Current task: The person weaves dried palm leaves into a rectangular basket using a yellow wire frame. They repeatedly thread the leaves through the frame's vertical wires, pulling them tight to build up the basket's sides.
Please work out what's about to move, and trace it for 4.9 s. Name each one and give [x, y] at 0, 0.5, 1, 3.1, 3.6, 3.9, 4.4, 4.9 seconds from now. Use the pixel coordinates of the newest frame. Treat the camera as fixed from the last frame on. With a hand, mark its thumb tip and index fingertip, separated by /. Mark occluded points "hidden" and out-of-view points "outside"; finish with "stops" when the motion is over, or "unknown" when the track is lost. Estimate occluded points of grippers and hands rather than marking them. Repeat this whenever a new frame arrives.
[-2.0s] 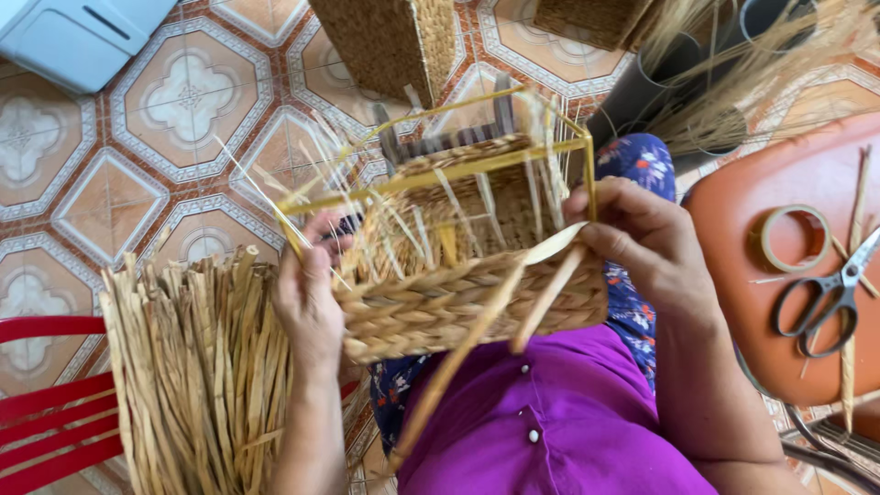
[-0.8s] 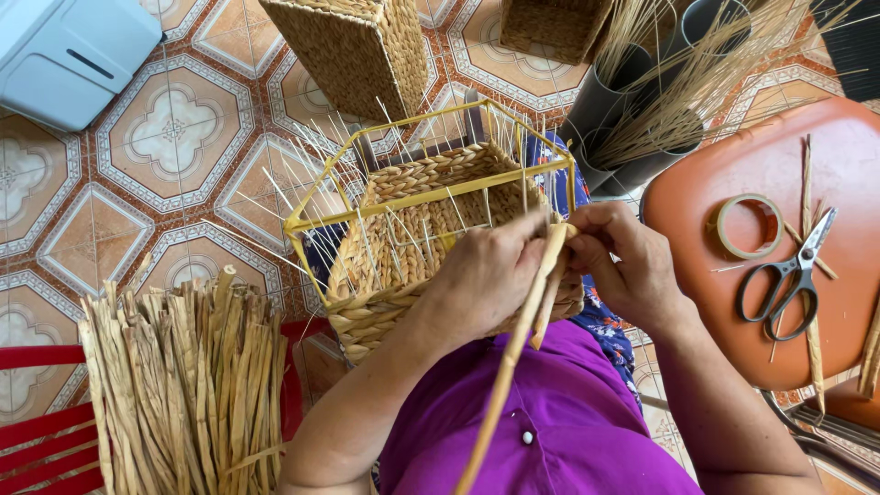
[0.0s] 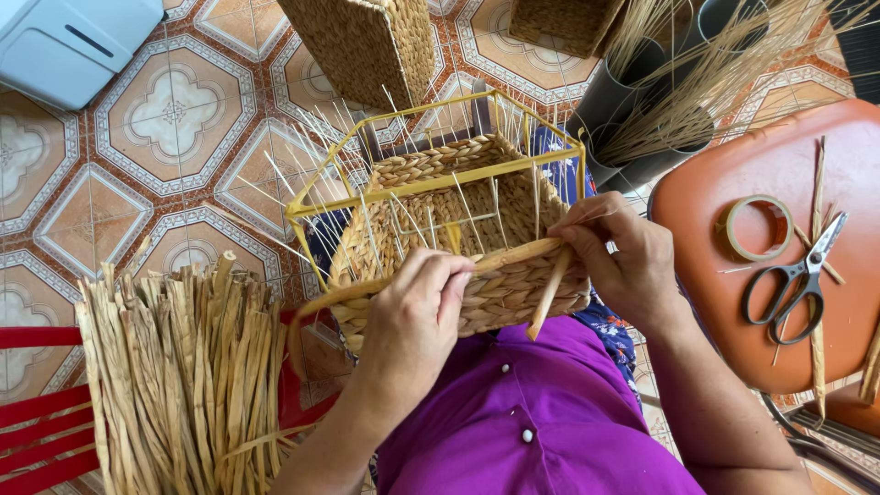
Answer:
woven basket with yellow wire frame: [443, 231] [442, 231] [444, 229] hidden [449, 213] [464, 217] [463, 222] [462, 223]
long golden dried leaf strand: [385, 285] [366, 333] [535, 240] hidden [287, 331] [338, 344] [330, 384] [382, 372]
long pale dried leaf strand: hidden hidden hidden [147, 269] [476, 290] [344, 381] hidden hidden
left hand: [473, 275]/[467, 265] [533, 262]/[534, 246] [526, 232]/[525, 209] [159, 310]/[141, 307] [448, 332]/[439, 292] [525, 295]/[522, 264] [548, 252]/[539, 247] [549, 249]/[541, 236]
right hand: [567, 228]/[573, 221] [567, 268]/[560, 238] [564, 235]/[563, 228] unknown

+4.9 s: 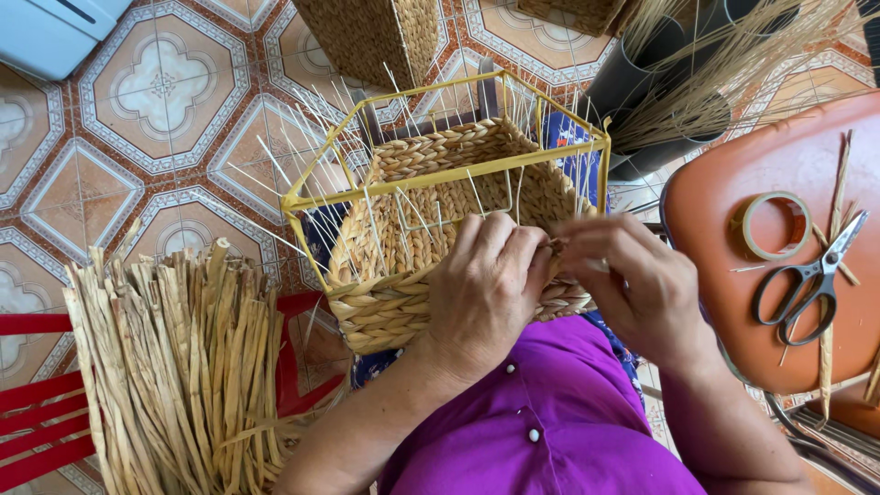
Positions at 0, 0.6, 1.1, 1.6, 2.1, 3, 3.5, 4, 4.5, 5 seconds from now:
long golden dried leaf strand: [367, 381] [426, 367] [451, 344] [475, 322] [276, 327] [257, 201] [241, 389] [436, 298] [406, 338] [269, 411]
long pale dried leaf strand: hidden hidden [376, 318] [328, 366] [365, 370] [442, 377] [276, 368] [236, 364] [244, 383] [206, 335]
left hand: [547, 248]/[538, 235] [491, 280]/[499, 250] [509, 256]/[512, 242] [472, 272]/[463, 254] [488, 272]/[490, 254] [511, 266]/[497, 255] [417, 295]/[389, 253] [410, 284]/[401, 270] [379, 311]/[380, 296] [436, 299]/[446, 263]
right hand: [570, 258]/[574, 248] [545, 264]/[544, 230] [536, 239]/[539, 225] [525, 247]/[516, 238] [551, 227]/[551, 212] [525, 242]/[518, 226] [492, 230]/[490, 220] [495, 260]/[479, 244] [496, 243]/[505, 237] [499, 282]/[487, 250]

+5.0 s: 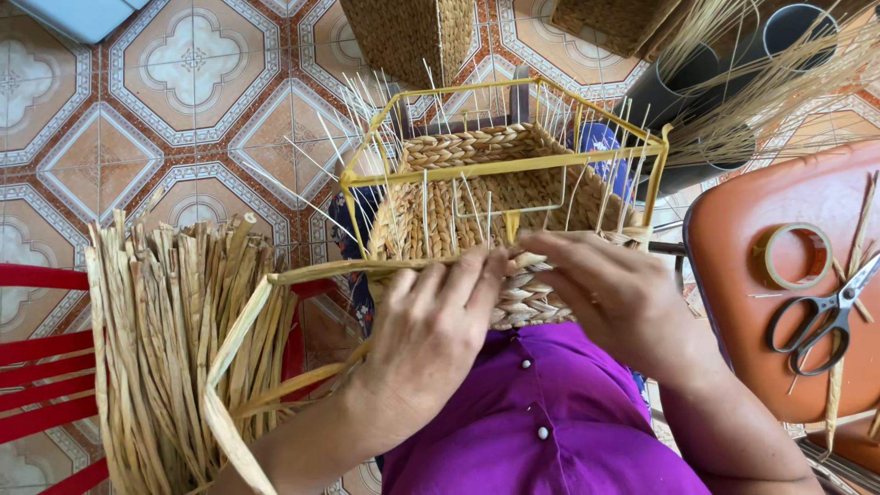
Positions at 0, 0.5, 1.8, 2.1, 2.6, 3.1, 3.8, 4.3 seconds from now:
long golden dried leaf strand: [309, 378] [360, 98] [672, 310] [699, 245] [601, 276] [540, 212] [351, 278] [334, 261]
long pale dried leaf strand: [261, 296] [258, 316] [282, 367] [284, 369] [274, 367] [260, 372] [359, 332] [242, 358]
left hand: [476, 289]/[492, 253] [502, 360]/[481, 326] [507, 240]/[510, 231] [507, 237]/[505, 236] [477, 261]/[473, 269] [458, 256]/[446, 273] [290, 275]/[278, 260] [492, 332]/[482, 250]
right hand: [546, 275]/[538, 242] [530, 249]/[535, 226] [533, 240]/[533, 231] [532, 241]/[545, 224] [535, 244]/[539, 227] [692, 218]/[690, 203] [653, 210]/[652, 210] [552, 260]/[543, 232]

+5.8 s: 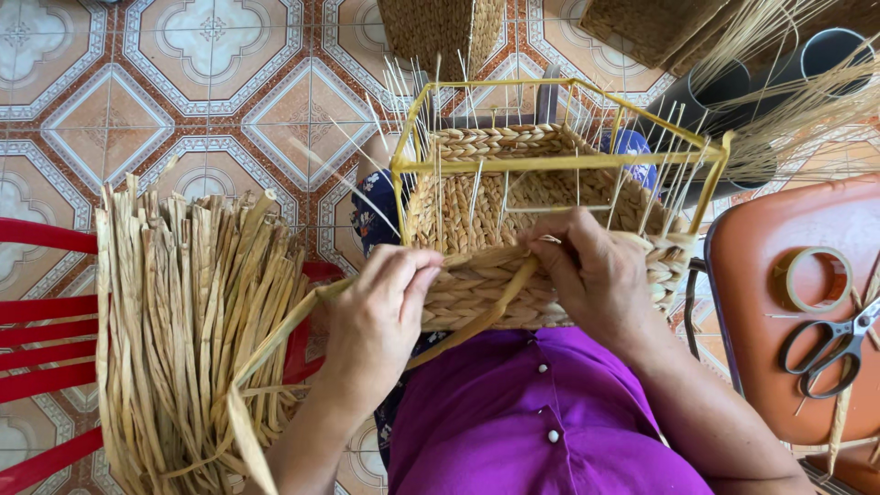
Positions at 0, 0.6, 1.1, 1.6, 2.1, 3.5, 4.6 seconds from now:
long golden dried leaf strand: [481, 323] [463, 266] [402, 226] [345, 250] [350, 248] [420, 285] [443, 142]
long pale dried leaf strand: [275, 337] [223, 333] [241, 323] [237, 337] [232, 339] [218, 281] hidden
left hand: [442, 266]/[438, 248] [449, 285]/[446, 252] [494, 244]/[494, 226] [437, 265]/[425, 249] [444, 266]/[451, 246] [379, 269]/[372, 250] [454, 249]/[450, 244]
right hand: [533, 237]/[539, 231] [499, 273]/[496, 239] [523, 245]/[524, 231] [503, 251]/[496, 241] [530, 227]/[533, 211] [476, 232]/[481, 223] [471, 231]/[473, 222]

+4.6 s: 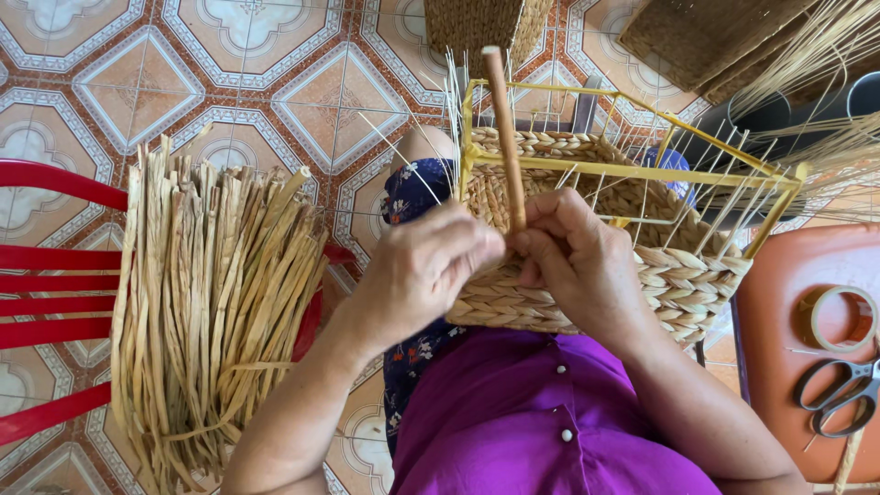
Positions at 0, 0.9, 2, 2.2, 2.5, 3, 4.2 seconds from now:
long golden dried leaf strand: [506, 144] [427, 260] [428, 325] [431, 327] [426, 319] [431, 312] [435, 301]
long pale dried leaf strand: hidden hidden [406, 197] [385, 243] [522, 206] [374, 175] [342, 238]
left hand: [505, 254]/[502, 248] [454, 284]/[469, 242] [444, 221]/[454, 189] [454, 217]/[473, 187] [435, 206]/[449, 203] [367, 204]/[383, 206] [448, 324]/[416, 255]
right hand: [521, 237]/[525, 228] [519, 235]/[534, 221] [483, 257]/[476, 220] [480, 264]/[472, 230] [488, 261]/[473, 230] [613, 253]/[598, 247] [482, 242]/[474, 227]

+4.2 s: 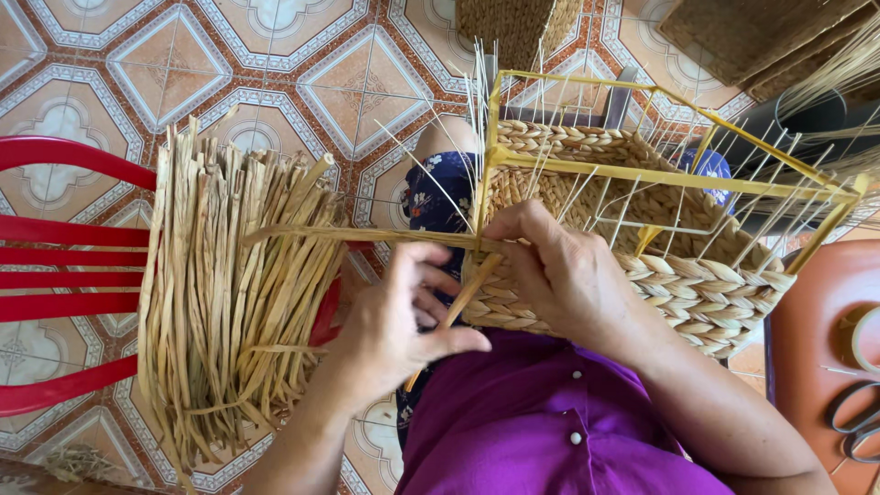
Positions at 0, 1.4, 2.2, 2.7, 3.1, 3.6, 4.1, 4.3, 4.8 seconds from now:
woven basket with yellow wire frame: [646, 227] [607, 167] [584, 145] [578, 148] [580, 148] [577, 158] [581, 166] [583, 178] [588, 176]
long golden dried leaf strand: [457, 305] [768, 196] [705, 179] [764, 151] [697, 172] [683, 183] hidden hidden hidden
long pale dried leaf strand: [364, 235] [752, 346] [708, 311] [691, 314] [698, 310] [703, 316] [721, 286] [734, 284] [727, 303]
left hand: [468, 328]/[438, 254] [408, 120]/[415, 112] [506, 133]/[495, 112] [745, 177]/[746, 165] [686, 174]/[684, 167] [541, 132]/[546, 117] [191, 163]/[187, 152] [217, 187]/[216, 180] [230, 167]/[224, 164]
right hand: [509, 247]/[501, 231] [838, 200]/[862, 212] [734, 171]/[741, 157] [743, 170]/[744, 166] [732, 174]/[736, 164] [734, 170]/[745, 164] [740, 186]/[741, 172] [735, 205]/[730, 195] [777, 212]/[763, 207]

